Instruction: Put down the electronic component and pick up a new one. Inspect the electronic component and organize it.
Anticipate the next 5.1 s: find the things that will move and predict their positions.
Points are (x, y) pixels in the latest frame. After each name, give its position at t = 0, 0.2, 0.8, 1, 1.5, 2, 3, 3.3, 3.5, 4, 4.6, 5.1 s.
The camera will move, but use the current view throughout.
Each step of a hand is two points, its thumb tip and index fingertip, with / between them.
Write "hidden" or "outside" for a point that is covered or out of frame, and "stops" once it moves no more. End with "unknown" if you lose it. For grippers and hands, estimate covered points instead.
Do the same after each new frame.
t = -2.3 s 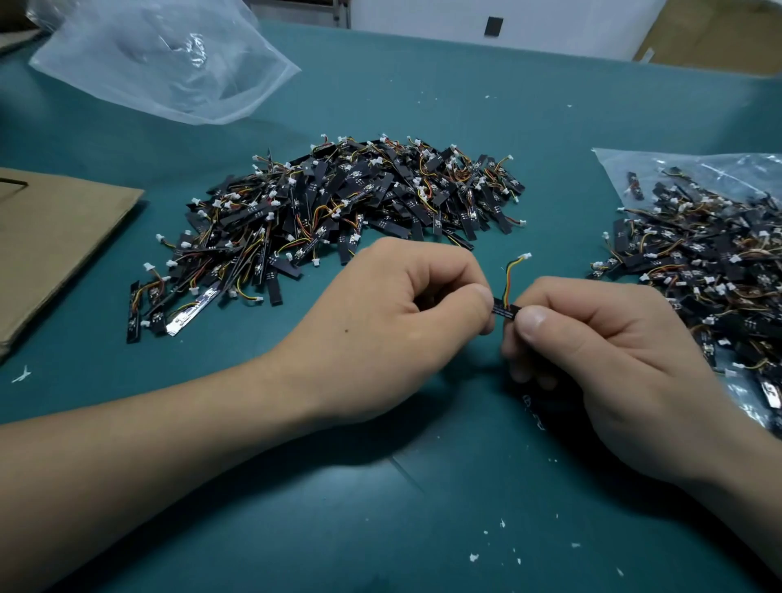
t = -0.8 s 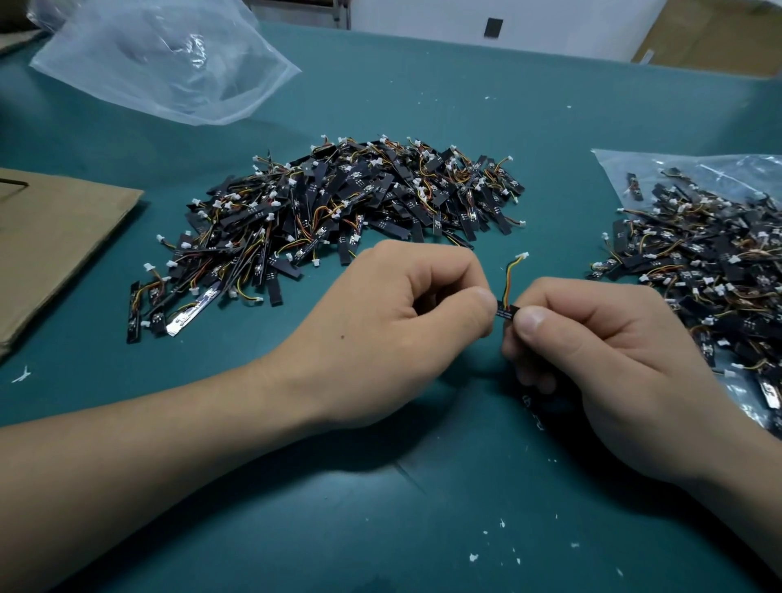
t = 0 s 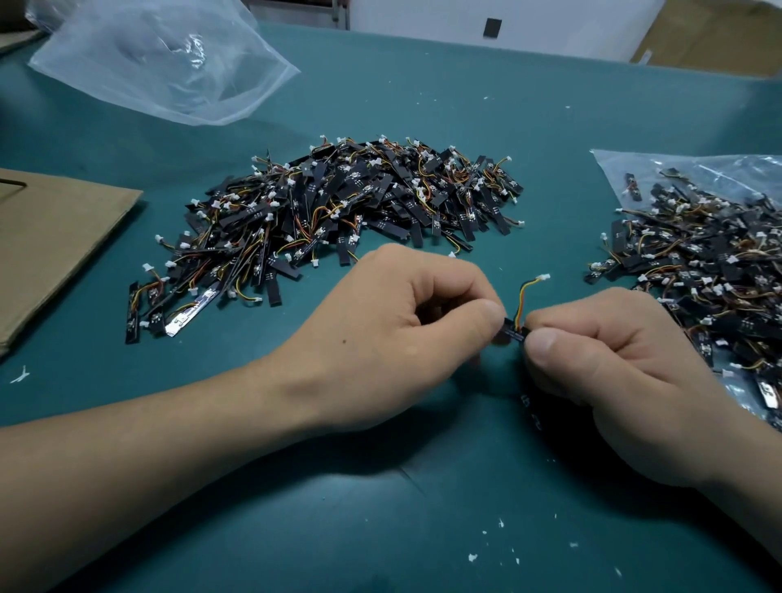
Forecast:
black circuit strip with wires and white plug: hidden hidden hidden hidden hidden (407, 267) (491, 290) (489, 293) (484, 306) (505, 303) (503, 286) (505, 306)
left hand: (489, 306)/(501, 335) (481, 293)/(499, 279) (475, 344)/(450, 301) (478, 343)/(456, 290) (483, 347)/(452, 305) (487, 359)/(489, 319) (466, 274)/(497, 281) (475, 272)/(478, 241) (477, 280)/(480, 237) (493, 286)/(500, 286) (503, 297)/(494, 321) (490, 304)/(445, 348)
right hand: (528, 327)/(580, 377) (608, 230)/(575, 211) (499, 321)/(486, 312) (497, 323)/(483, 315) (492, 325)/(479, 323) (508, 304)/(509, 323) (494, 306)/(491, 326) (496, 315)/(485, 344) (489, 326)/(480, 353) (519, 296)/(495, 317) (534, 279)/(502, 305) (527, 292)/(507, 336)

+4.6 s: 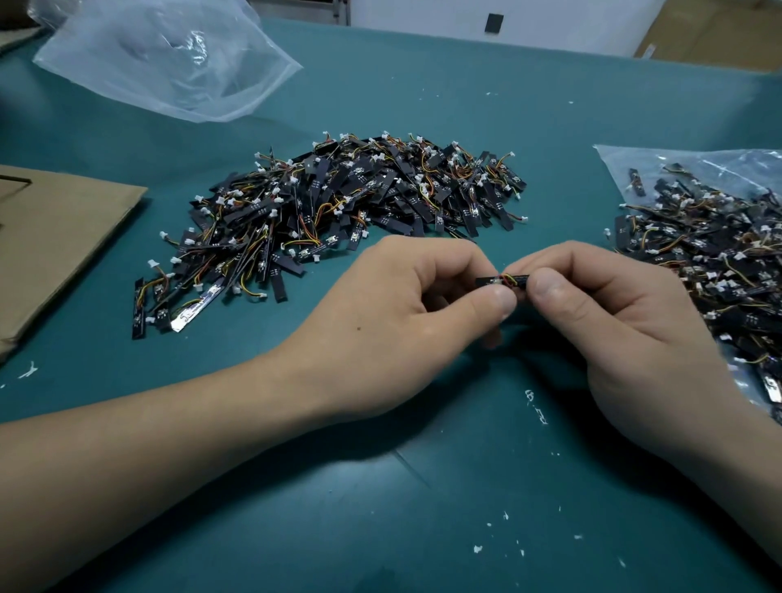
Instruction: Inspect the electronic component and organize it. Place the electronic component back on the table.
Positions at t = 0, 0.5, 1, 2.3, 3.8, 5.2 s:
black circuit strip with wires and white plug: (507, 281) (509, 301) (511, 304) (512, 291) hidden hidden
left hand: (507, 292)/(499, 316) (495, 299)/(450, 343) (498, 308)/(479, 352) (492, 291)/(494, 321) (475, 316)/(468, 255) (464, 280)/(491, 228)
right hand: (538, 274)/(506, 300) (532, 287)/(511, 331) (533, 294)/(518, 336) (541, 290)/(513, 327) (598, 238)/(551, 210) (507, 294)/(500, 320)

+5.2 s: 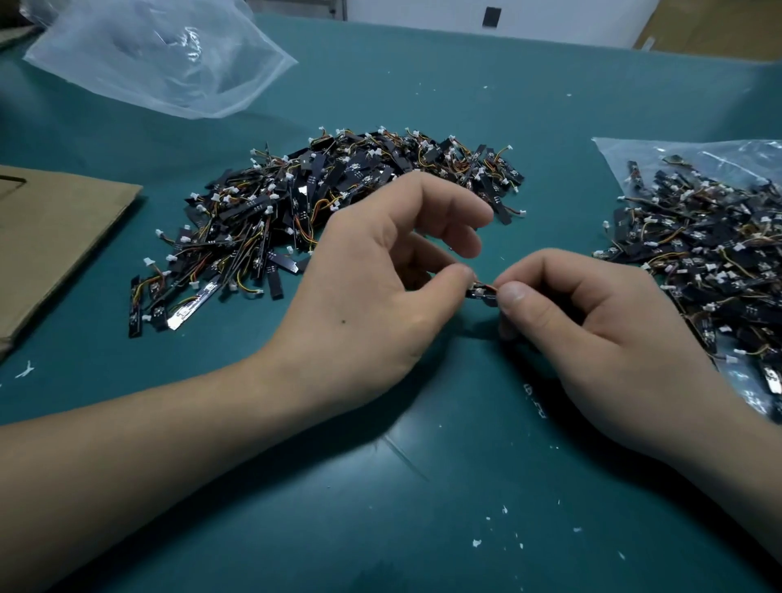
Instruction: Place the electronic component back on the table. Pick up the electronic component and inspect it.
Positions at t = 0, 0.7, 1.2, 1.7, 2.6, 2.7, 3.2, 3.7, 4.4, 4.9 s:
black circuit strip with wires and white plug: (481, 291) (508, 284) (504, 283) (505, 283) (511, 285) (512, 286) hidden hidden hidden hidden
left hand: (461, 274)/(487, 221) (502, 275)/(495, 295) (485, 277)/(471, 301) (489, 271)/(470, 298) (493, 273)/(476, 297) (490, 271)/(473, 300) (469, 273)/(458, 275) (474, 318)/(443, 268) (475, 319)/(465, 284) (436, 288)/(489, 271)
right hand: (504, 288)/(498, 314) (523, 280)/(511, 303) (531, 276)/(503, 311) (526, 280)/(500, 309) (539, 279)/(509, 316) (544, 281)/(517, 330) (546, 260)/(518, 244) (503, 300)/(486, 308) (501, 304)/(482, 313) (491, 306)/(494, 304)

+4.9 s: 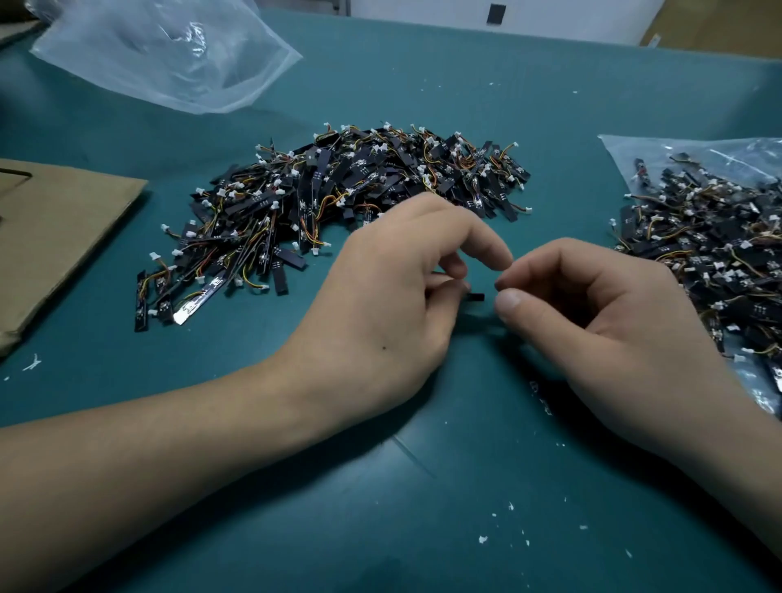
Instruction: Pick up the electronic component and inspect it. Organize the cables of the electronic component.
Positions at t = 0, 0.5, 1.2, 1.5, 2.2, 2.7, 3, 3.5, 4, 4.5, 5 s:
black circuit strip with wires and white plug: (470, 296) (505, 297) (513, 280) (524, 303) (518, 288) (510, 298) (510, 300) (511, 296) (518, 296) (526, 314) (524, 301)
left hand: (442, 285)/(496, 267) (472, 282)/(521, 265) (496, 260)/(467, 315) (507, 274)/(481, 332) (500, 302)/(505, 338) (476, 315)/(506, 350) (478, 316)/(510, 349) (483, 310)/(518, 337) (488, 300)/(501, 346) (499, 313)/(499, 354) (495, 302)/(504, 346)
right hand: (498, 303)/(501, 301) (497, 310)/(501, 330) (535, 275)/(511, 296) (546, 277)/(533, 311) (544, 275)/(533, 302) (535, 290)/(526, 321) (531, 287)/(526, 321) (533, 284)/(524, 324) (533, 306)/(524, 326) (534, 321)/(543, 348) (534, 311)/(544, 341)

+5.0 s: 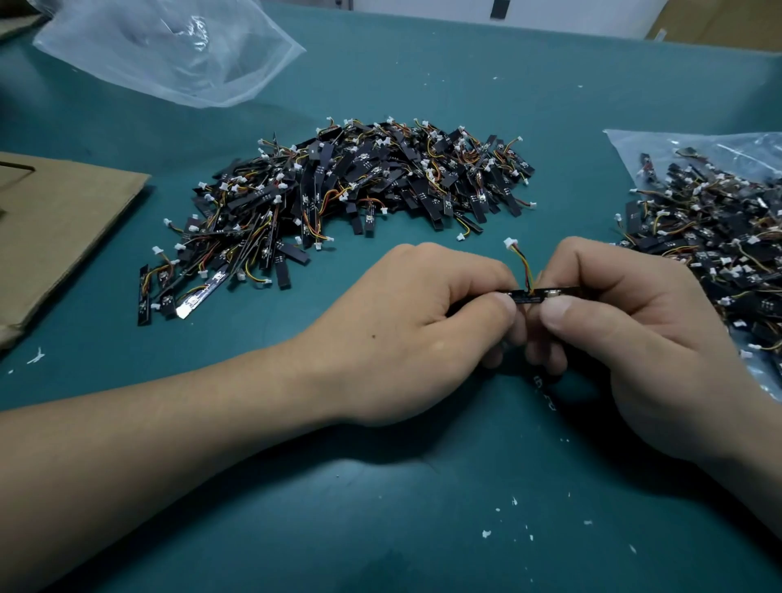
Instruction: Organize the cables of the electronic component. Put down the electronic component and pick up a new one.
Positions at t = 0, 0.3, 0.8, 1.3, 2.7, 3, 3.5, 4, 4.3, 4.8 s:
black circuit strip with wires and white plug: (529, 296) (563, 248) hidden hidden hidden hidden hidden hidden hidden hidden
black circuit strip with wires and white plug: hidden hidden hidden hidden (462, 285) (472, 284) (485, 327) (501, 285) (512, 264) (510, 275)
left hand: (500, 297)/(509, 341) (500, 283)/(523, 281) (487, 324)/(474, 269) (508, 316)/(476, 224) (495, 284)/(497, 255) (510, 294)/(510, 226) (480, 299)/(481, 286) (484, 260)/(486, 272) (490, 245)/(463, 298) (497, 277)/(471, 307)
right hand: (539, 305)/(549, 336) (581, 255)/(579, 316) (542, 268)/(517, 278) (533, 277)/(506, 287) (499, 303)/(491, 293) (513, 288)/(508, 323) (509, 296)/(509, 316) (511, 287)/(507, 306) (521, 275)/(507, 242) (529, 280)/(528, 301)

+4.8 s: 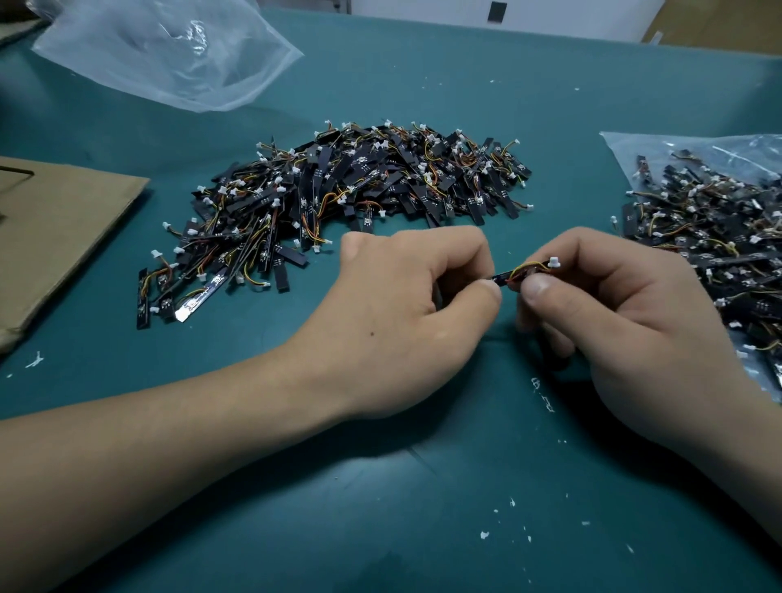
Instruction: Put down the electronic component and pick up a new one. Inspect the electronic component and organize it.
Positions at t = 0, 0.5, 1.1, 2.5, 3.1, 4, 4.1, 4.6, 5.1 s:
black circuit strip with wires and white plug: (507, 278) (503, 295) (508, 313) (506, 310) (507, 286) (493, 288) (494, 297) (454, 341) (457, 366)
left hand: (494, 280)/(469, 309) (475, 301)/(480, 350) (492, 306)/(436, 337) (488, 306)/(436, 341) (487, 280)/(456, 327) (470, 288)/(470, 342) (468, 294)/(459, 341) (435, 324)/(391, 351) (437, 345)/(397, 366)
right hand: (526, 282)/(525, 303) (515, 300)/(507, 322) (518, 327)/(515, 358) (516, 319)/(519, 358) (533, 278)/(506, 320) (509, 293)/(497, 311) (510, 302)/(499, 327) (471, 345)/(471, 356) (465, 376)/(523, 398)

